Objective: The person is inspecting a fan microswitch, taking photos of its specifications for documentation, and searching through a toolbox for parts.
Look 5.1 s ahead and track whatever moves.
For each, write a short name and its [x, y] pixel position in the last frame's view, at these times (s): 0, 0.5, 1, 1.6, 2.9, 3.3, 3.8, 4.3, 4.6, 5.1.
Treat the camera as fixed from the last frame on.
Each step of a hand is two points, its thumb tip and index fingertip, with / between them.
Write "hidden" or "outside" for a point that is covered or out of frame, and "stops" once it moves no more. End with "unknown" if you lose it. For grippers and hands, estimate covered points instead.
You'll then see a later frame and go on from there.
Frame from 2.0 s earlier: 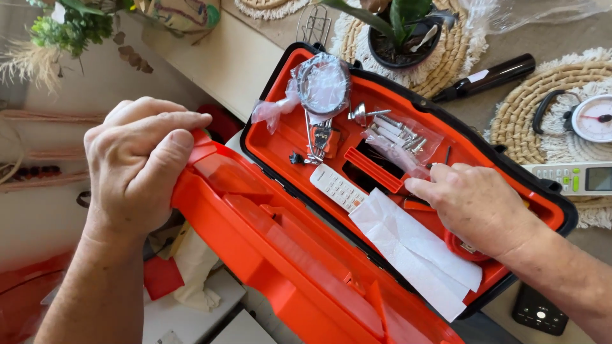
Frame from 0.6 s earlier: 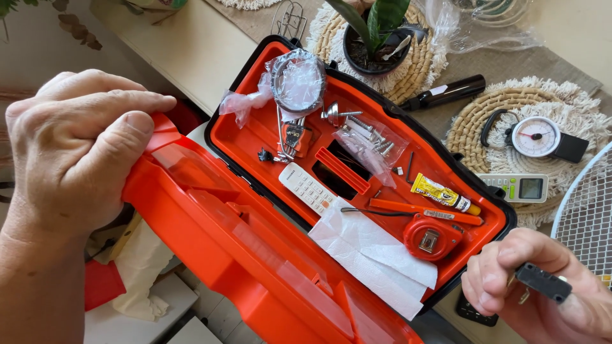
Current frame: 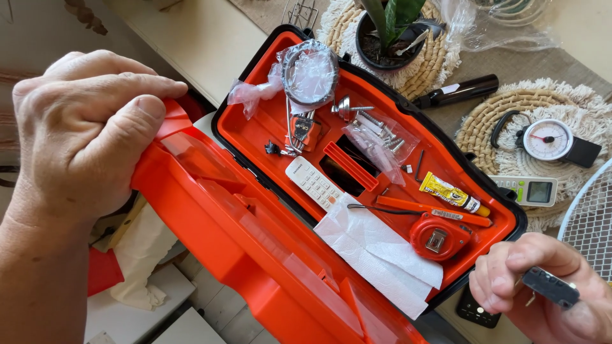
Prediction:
red toolbox with hinged lid: [298, 215] [299, 215] [297, 214] [298, 214] [294, 215] [298, 213] [336, 217] [374, 190] [365, 187] [366, 178]
small black and white microswitch: [550, 288] [545, 280] [508, 268] [532, 272] [515, 266] [519, 267] [517, 306] [548, 151] [525, 142] [579, 204]
left hand: [148, 97]/[179, 95] [149, 98]/[180, 95] [146, 96]/[178, 92] [146, 95]/[179, 90] [144, 99]/[176, 91] [147, 94]/[179, 92] [192, 51]/[217, 52] [324, 15]/[308, 24] [332, 22]/[323, 42] [373, 106]/[371, 94]
right hand: [575, 309]/[513, 265] [567, 298]/[506, 260] [484, 286]/[491, 245] [492, 278]/[525, 242] [484, 270]/[507, 237] [489, 272]/[505, 239] [494, 318]/[480, 283] [524, 161]/[525, 138] [506, 151]/[503, 132] [547, 206]/[578, 175]

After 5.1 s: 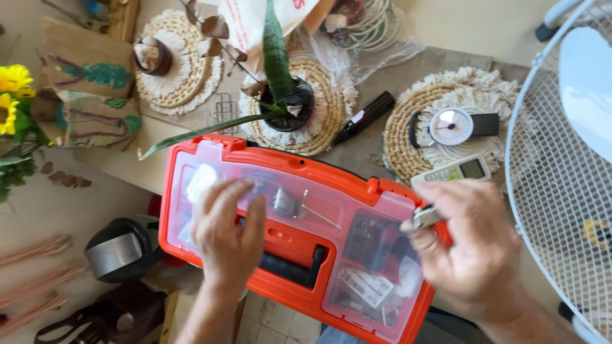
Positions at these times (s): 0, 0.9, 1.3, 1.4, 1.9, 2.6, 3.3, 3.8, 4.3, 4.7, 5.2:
small black and white microswitch: [427, 216] [360, 316] [358, 335] [358, 336] [364, 328] hidden hidden [384, 281] [390, 279] [391, 284] [391, 284]
black smartphone: [489, 279] [486, 273] [489, 254] [489, 255] [510, 296] [435, 306] [430, 305] [440, 302] [450, 299] [454, 299] [455, 298]
left hand: [258, 195]/[256, 185] [344, 320]/[373, 301] [339, 337]/[373, 321] [339, 338]/[373, 321] [347, 328]/[377, 317] [344, 330]/[368, 311] [377, 302]/[396, 286] [368, 282]/[400, 272] [372, 281]/[403, 268] [372, 288]/[402, 273] [374, 289]/[400, 271]
right hand: [403, 228]/[419, 191] [469, 317]/[497, 289] [466, 293]/[519, 269] [466, 294]/[519, 271] outside/[527, 317] outside/[445, 328] outside/[429, 335] outside/[441, 328] outside/[454, 324] outside/[454, 322] outside/[453, 322]

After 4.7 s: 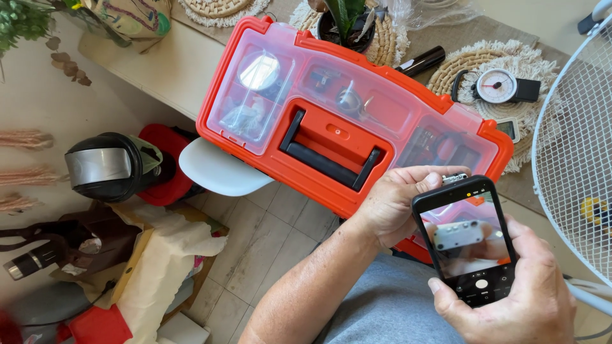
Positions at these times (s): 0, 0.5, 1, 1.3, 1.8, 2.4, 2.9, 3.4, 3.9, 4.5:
small black and white microswitch: [455, 179] [455, 179] [453, 186] [462, 206] [475, 234] [456, 256] [447, 266] [450, 259] [450, 247] [439, 231]
black smartphone: [467, 243] [467, 243] [500, 245] [549, 257] [565, 247] [594, 262] [586, 260] [575, 257] [568, 255] [555, 252]
left hand: [440, 177]/[463, 174] [441, 178]/[463, 171] [445, 184]/[460, 176] [454, 200]/[451, 206] [468, 240]/[486, 216] [431, 251]/[472, 241] [421, 249]/[471, 258] [424, 246]/[475, 251] [441, 244]/[472, 240] [416, 237]/[458, 216]
right hand: [436, 288]/[512, 215] [437, 288]/[509, 217] [473, 301]/[519, 213] [562, 249]/[514, 223] [547, 237]/[559, 284] [510, 276]/[496, 282] unknown

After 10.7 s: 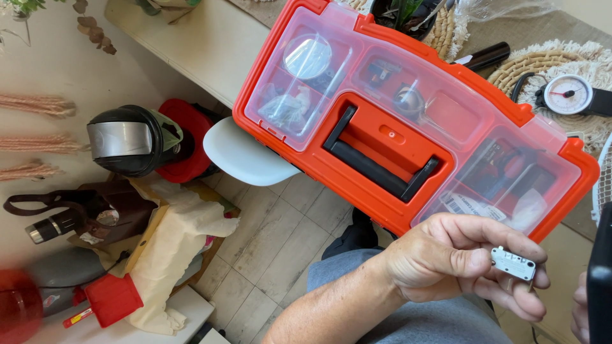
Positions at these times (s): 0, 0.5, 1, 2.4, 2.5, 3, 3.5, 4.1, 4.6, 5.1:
small black and white microswitch: [514, 264] [511, 263] [504, 243] hidden hidden [498, 187] [500, 202] hidden hidden [494, 199]
black smartphone: hidden hidden [575, 281] [505, 249] [502, 249] [497, 259] [495, 271] [524, 270] [520, 273] [524, 279]
left hand: [485, 261]/[535, 253] [483, 260]/[530, 252] [482, 242]/[519, 230] [482, 213]/[509, 176] [486, 198]/[516, 174] [489, 189]/[521, 180] [482, 197]/[500, 190] [479, 199]/[488, 195] [483, 200]/[493, 197] [482, 201]/[493, 198]

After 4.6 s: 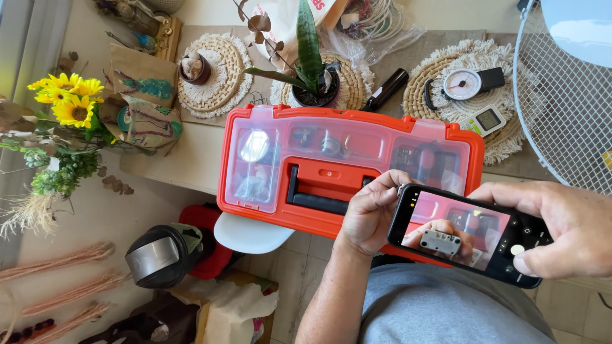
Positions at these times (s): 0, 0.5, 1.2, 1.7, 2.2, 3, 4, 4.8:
black smartphone: [469, 236] [466, 239] [467, 238] [467, 240] [468, 238] [461, 235] [460, 233] [475, 250]
right hand: [521, 260]/[460, 217] [516, 264]/[450, 226] [519, 261]/[453, 222] [515, 264]/[450, 224] [519, 258]/[456, 219] [506, 252]/[448, 219] [505, 251]/[449, 215] [528, 273]/[458, 234]

